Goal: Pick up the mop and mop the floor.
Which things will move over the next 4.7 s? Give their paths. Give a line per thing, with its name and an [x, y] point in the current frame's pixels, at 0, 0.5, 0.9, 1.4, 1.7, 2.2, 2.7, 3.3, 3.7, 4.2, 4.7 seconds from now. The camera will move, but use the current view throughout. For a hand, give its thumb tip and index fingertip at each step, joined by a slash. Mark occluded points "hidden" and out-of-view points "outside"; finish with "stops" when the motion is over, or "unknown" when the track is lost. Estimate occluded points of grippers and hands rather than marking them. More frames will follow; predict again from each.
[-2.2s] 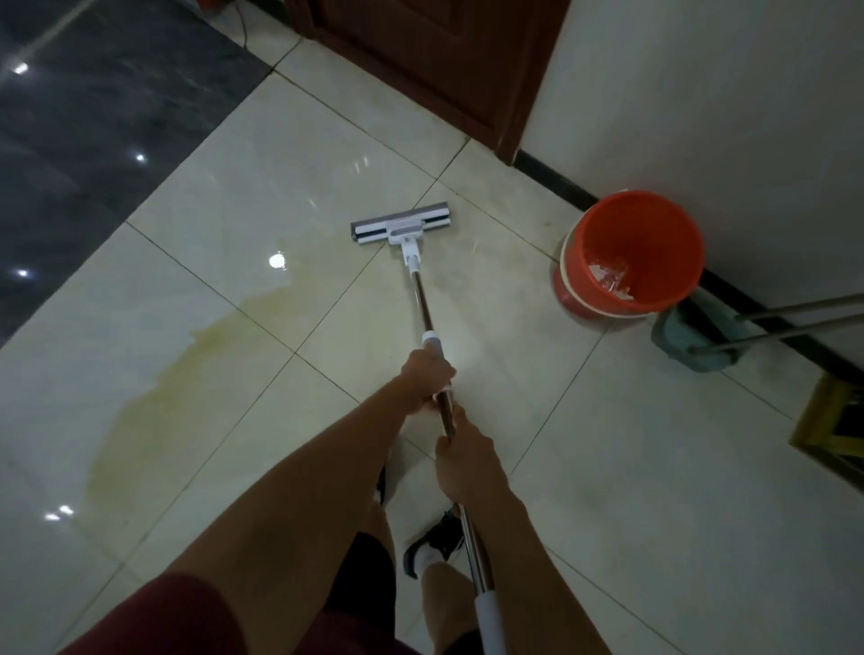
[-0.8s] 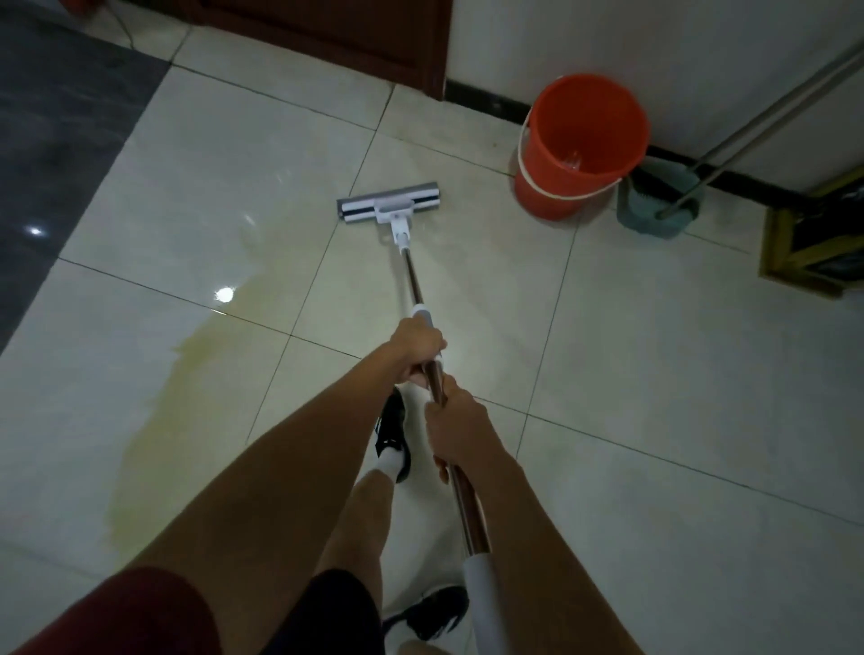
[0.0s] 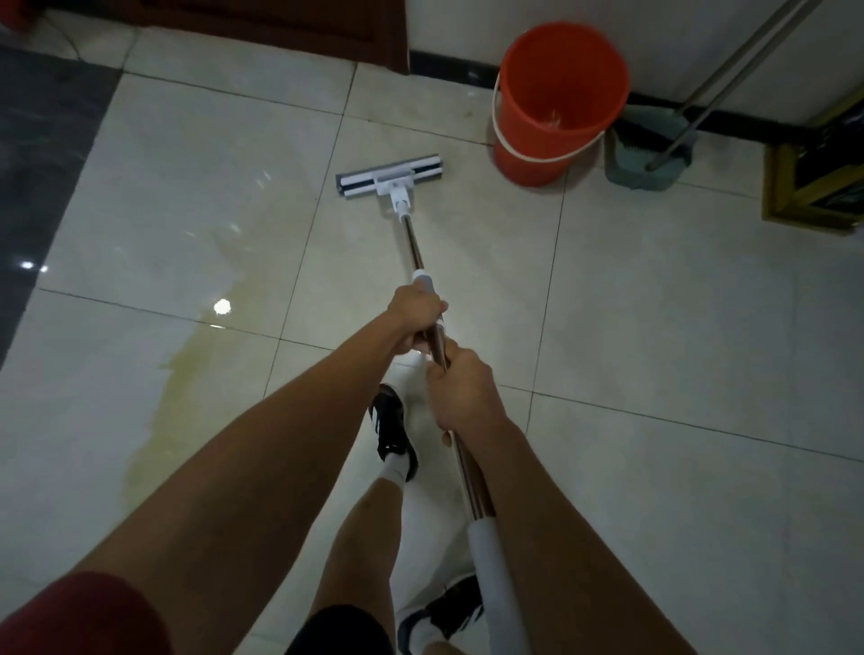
white sponge mop with metal handle: [423, 280] [390, 96] [403, 65] [406, 92] [301, 215] [119, 555] outside outside [132, 471] [128, 465] [39, 578]
left hand: [442, 304]/[434, 303] [411, 128]/[408, 132] [429, 103]/[426, 98] [444, 115]/[436, 131] [349, 215]/[340, 234] [180, 498]/[188, 501] [64, 618]/[79, 611] [63, 604]/[81, 603] [177, 428]/[190, 430] [169, 416]/[170, 425] [85, 533]/[91, 528]
right hand: [434, 358]/[433, 353] [401, 147]/[403, 157] [432, 120]/[429, 125] [488, 120]/[492, 134] [404, 210]/[395, 227] [205, 507]/[211, 514] outside/[74, 646] [64, 629]/[68, 618] [195, 403]/[180, 417] [178, 396]/[184, 390] [98, 517]/[113, 511]

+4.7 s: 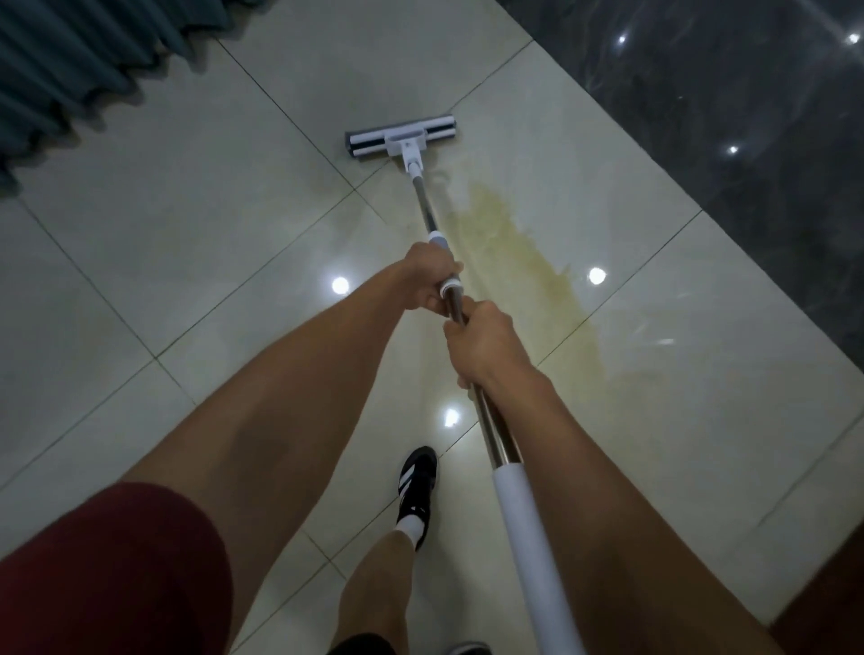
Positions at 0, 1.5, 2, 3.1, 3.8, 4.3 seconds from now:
white sponge mop with metal handle: [439, 240] outside [524, 406] outside outside [614, 520]
left hand: [453, 264]/[454, 273] outside [530, 424]/[523, 429] outside outside [593, 540]/[586, 531]
right hand: [452, 320]/[451, 318] outside [517, 503]/[517, 483] outside outside [554, 598]/[564, 573]

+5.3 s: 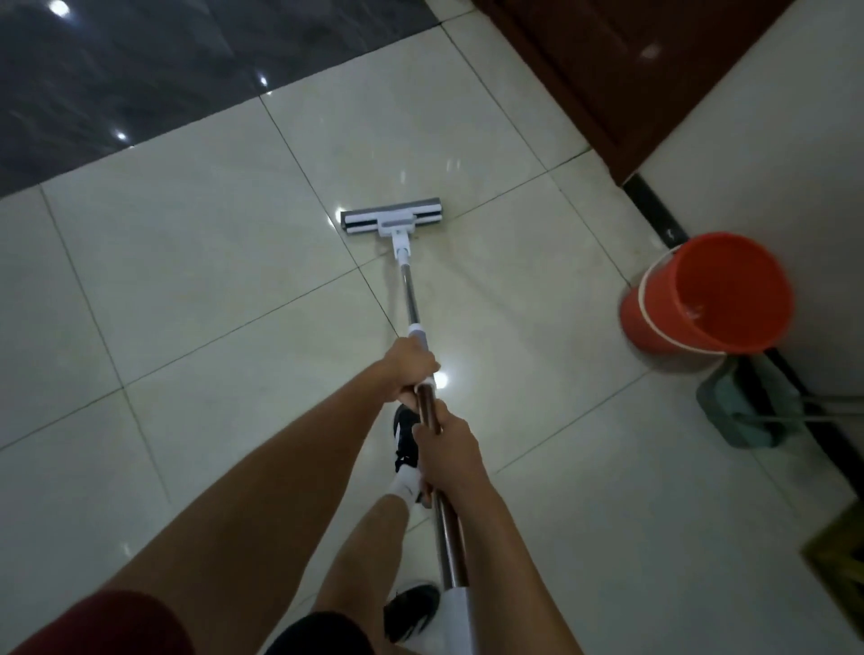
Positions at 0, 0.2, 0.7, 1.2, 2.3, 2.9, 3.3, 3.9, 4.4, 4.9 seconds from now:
white sponge mop with metal handle: [419, 335] [439, 422] [441, 358] [432, 167] [371, 517] outside outside outside outside [123, 300]
left hand: [437, 364]/[429, 362] [456, 456]/[443, 452] [452, 389]/[442, 381] [442, 201]/[436, 197] [386, 543]/[373, 533] outside outside outside outside [149, 337]/[142, 336]
right hand: [423, 424]/[419, 417] [432, 531]/[425, 537] [427, 446]/[419, 451] [421, 217]/[413, 223] [325, 654]/[329, 627] outside outside outside outside outside/[30, 338]

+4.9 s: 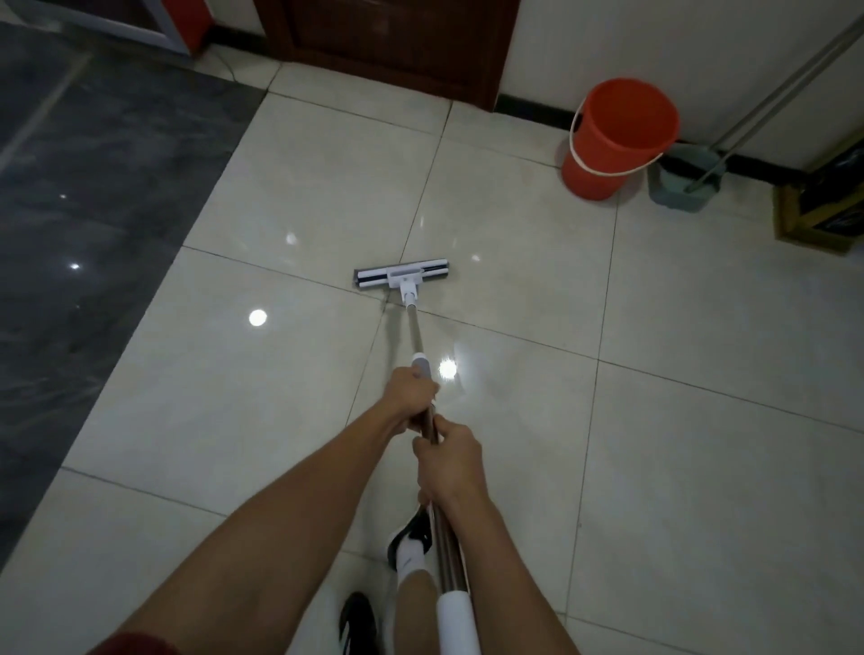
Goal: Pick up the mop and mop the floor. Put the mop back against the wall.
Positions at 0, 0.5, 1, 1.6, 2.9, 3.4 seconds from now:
white sponge mop with metal handle: [421, 365] [440, 210] [459, 97] [549, 53] outside outside
left hand: [435, 388]/[431, 391] [453, 236]/[448, 242] [472, 124]/[468, 131] [555, 71]/[557, 84] outside outside
right hand: [422, 444]/[414, 423] [454, 246]/[446, 245] [490, 118]/[482, 125] [605, 55]/[598, 64] outside outside

